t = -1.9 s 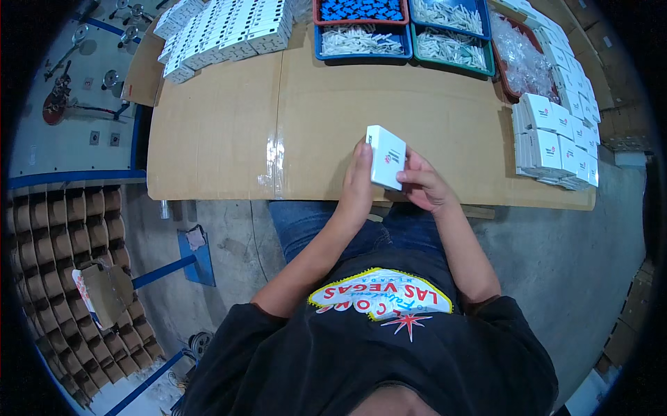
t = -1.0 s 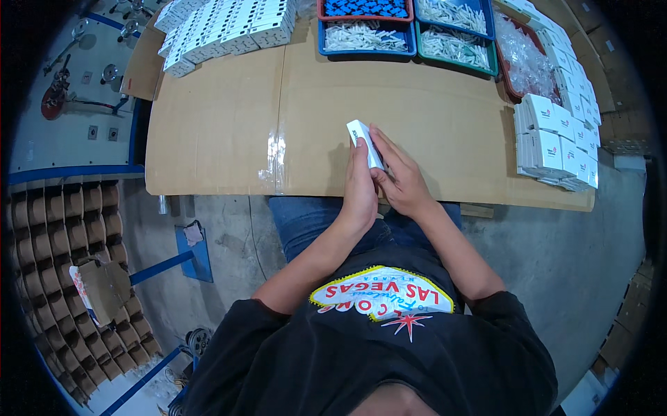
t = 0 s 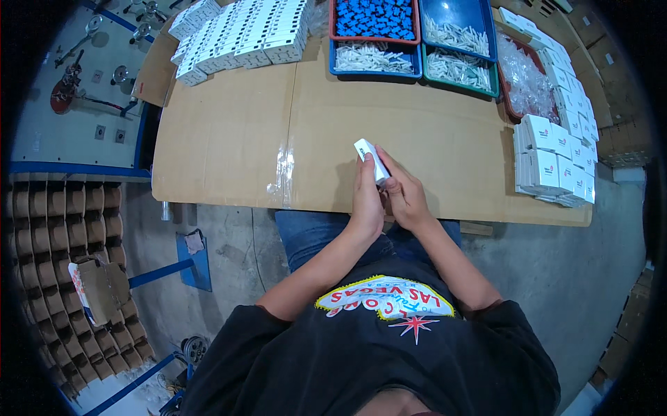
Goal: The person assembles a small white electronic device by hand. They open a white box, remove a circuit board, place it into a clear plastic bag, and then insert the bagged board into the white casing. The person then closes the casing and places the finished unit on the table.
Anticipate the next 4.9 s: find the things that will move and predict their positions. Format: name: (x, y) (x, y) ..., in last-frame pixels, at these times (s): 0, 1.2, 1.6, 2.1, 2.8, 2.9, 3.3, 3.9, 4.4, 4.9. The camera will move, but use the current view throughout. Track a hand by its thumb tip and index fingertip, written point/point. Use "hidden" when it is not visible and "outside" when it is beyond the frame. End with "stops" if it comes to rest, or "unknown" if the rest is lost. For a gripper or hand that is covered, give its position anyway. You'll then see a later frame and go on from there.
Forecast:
white device casing with internal components: (368, 157) (380, 175) (389, 181) (384, 179) (381, 174) (381, 174) (382, 172) (387, 171) stops
white square casing cover: (376, 160) (390, 174) (398, 180) (392, 178) (389, 175) (389, 175) (389, 173) (395, 176) stops
left hand: (362, 156)/(380, 154) (392, 186)/(363, 143) (395, 187)/(381, 147) (392, 183)/(379, 151) (387, 178)/(377, 153) (387, 177)/(377, 153) (386, 175)/(379, 152) (385, 170)/(399, 170) (384, 169)/(402, 174) (384, 170)/(400, 175)
right hand: (385, 179)/(382, 151) (379, 211)/(390, 157) (386, 217)/(400, 163) (381, 218)/(396, 165) (382, 212)/(392, 163) (382, 212)/(392, 164) (384, 208)/(390, 162) (393, 206)/(396, 156) (401, 200)/(396, 158) (404, 198)/(395, 159)

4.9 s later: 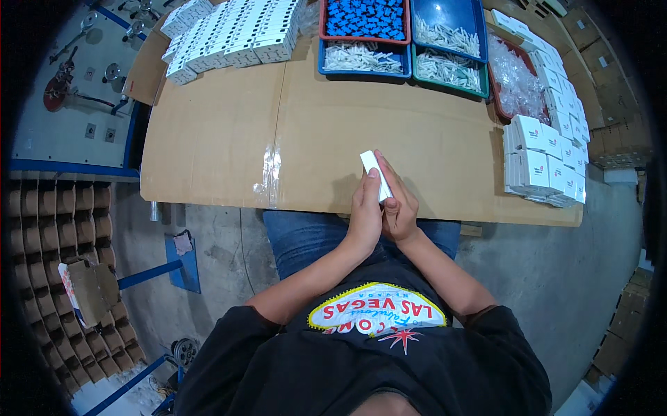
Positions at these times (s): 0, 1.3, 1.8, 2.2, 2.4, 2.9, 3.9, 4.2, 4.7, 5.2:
white device casing with internal components: (375, 173) (384, 177) (378, 182) (374, 178) (374, 179) (375, 179) (390, 177) (388, 169) (365, 163) (363, 165)
white square casing cover: (382, 175) (391, 175) (385, 182) (381, 176) (382, 175) (383, 175) (400, 175) (395, 166) (373, 163) (372, 165)
left hand: (371, 170)/(388, 175) (382, 182)/(377, 147) (368, 163)/(388, 169) (369, 169)/(385, 174) (370, 170)/(386, 173) (371, 168)/(385, 171) (387, 204)/(378, 144) (374, 178)/(376, 159) (365, 163)/(379, 163) (364, 164)/(381, 171)
right hand: (391, 197)/(382, 159) (394, 178)/(389, 151) (380, 189)/(383, 157) (379, 191)/(383, 156) (384, 189)/(383, 157) (392, 185)/(380, 154) (403, 170)/(391, 157) (392, 183)/(396, 150) (380, 190)/(379, 159) (380, 188)/(378, 162)

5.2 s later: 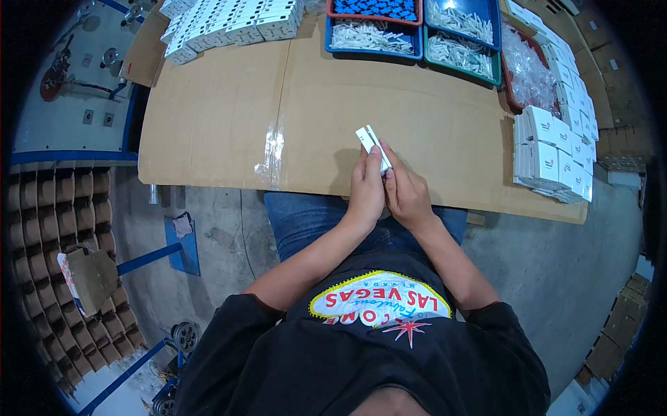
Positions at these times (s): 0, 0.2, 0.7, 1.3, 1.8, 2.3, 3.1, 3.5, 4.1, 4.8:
white device casing with internal components: (370, 147) (370, 148) (381, 155) (402, 160) (390, 156) (384, 152) (377, 150) (376, 154) (371, 151) (370, 157)
white square casing cover: (379, 147) (380, 147) (390, 155) (409, 158) (396, 157) (395, 151) (385, 148) stops
left hand: (371, 145)/(389, 154) (372, 146)/(389, 155) (387, 164)/(370, 126) (386, 163)/(382, 143) (379, 145)/(405, 152) (382, 152)/(391, 145) (385, 155)/(371, 133) (386, 159)/(368, 135) (382, 155)/(355, 124) (364, 140)/(378, 142)
right hand: (387, 171)/(386, 143) (388, 171)/(386, 144) (413, 146)/(403, 132) (405, 157)/(407, 127) (385, 172)/(398, 135) (390, 170)/(396, 130) (390, 165)/(388, 136) (393, 166)/(388, 138) (395, 172)/(397, 133) (380, 181)/(389, 136)

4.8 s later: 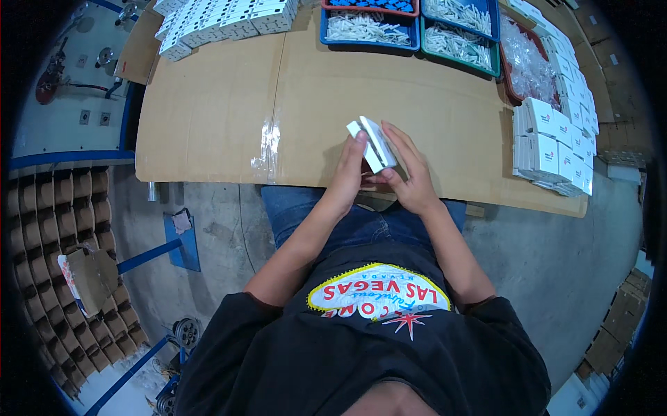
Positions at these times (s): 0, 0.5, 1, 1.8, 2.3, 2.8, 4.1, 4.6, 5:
left hand: (361, 133)/(376, 134) (368, 136)/(391, 142) (366, 137)/(389, 140) (382, 150)/(375, 129) (384, 149)/(376, 131) (378, 147)/(376, 135) (332, 130)/(372, 135) (353, 135)/(375, 141) (359, 137)/(377, 142)
right hand: (377, 174)/(386, 128) (377, 169)/(384, 126) (386, 164)/(383, 130) (383, 163)/(385, 131) (392, 152)/(386, 132) (395, 147)/(385, 133) (389, 172)/(384, 134) (377, 168)/(375, 140) (374, 167)/(376, 139)

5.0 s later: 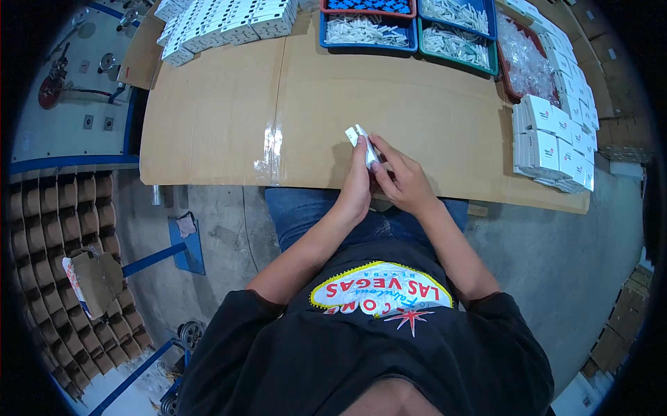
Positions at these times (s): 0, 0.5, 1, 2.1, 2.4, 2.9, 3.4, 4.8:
white device casing with internal components: (359, 144) (359, 147) (366, 149) (380, 158) (382, 163) (376, 143) (374, 150) (382, 150)
white square casing cover: (368, 145) (366, 146) (374, 148) (388, 157) (388, 152) (384, 144) (381, 145) (391, 146)
left hand: (359, 138)/(378, 143) (356, 141)/(375, 147) (367, 144)/(372, 140) (372, 140)/(398, 152) (372, 142)/(396, 151) (381, 147)/(360, 123) (386, 159)/(360, 120) (394, 178)/(366, 122)
right hand: (375, 167)/(376, 139) (376, 167)/(372, 142) (394, 145)/(385, 132) (381, 167)/(383, 138) (391, 159)/(384, 137) (381, 160)/(380, 131) (391, 169)/(383, 133) (399, 170)/(395, 129)

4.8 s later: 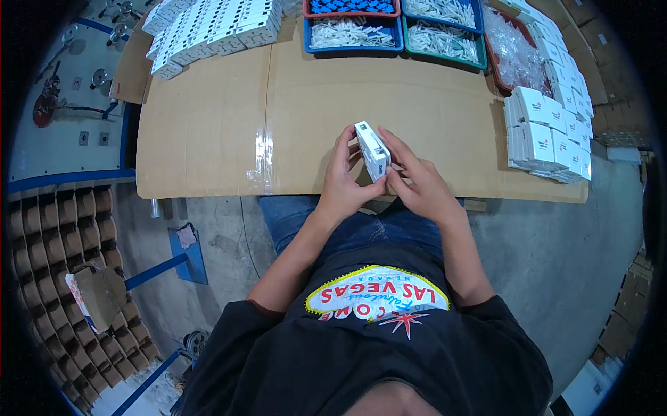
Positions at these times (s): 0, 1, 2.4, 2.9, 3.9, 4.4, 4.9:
white device casing with internal components: (371, 153) (361, 150) (364, 151) (366, 154) (379, 152) (368, 138) (359, 129)
white square casing cover: (379, 149) (369, 148) (375, 142) (376, 151) (393, 145) (416, 128) (403, 135)
left hand: (385, 181)/(354, 126) (374, 164)/(344, 120) (362, 147)/(373, 142) (378, 162)/(354, 125) (382, 160)/(365, 127) (377, 159)/(351, 116) (362, 151)/(334, 109)
right hand: (389, 172)/(382, 132) (389, 172)/(384, 134) (381, 161)/(376, 134) (378, 166)/(374, 140) (403, 151)/(399, 130) (429, 130)/(436, 116) (409, 152)/(412, 133)

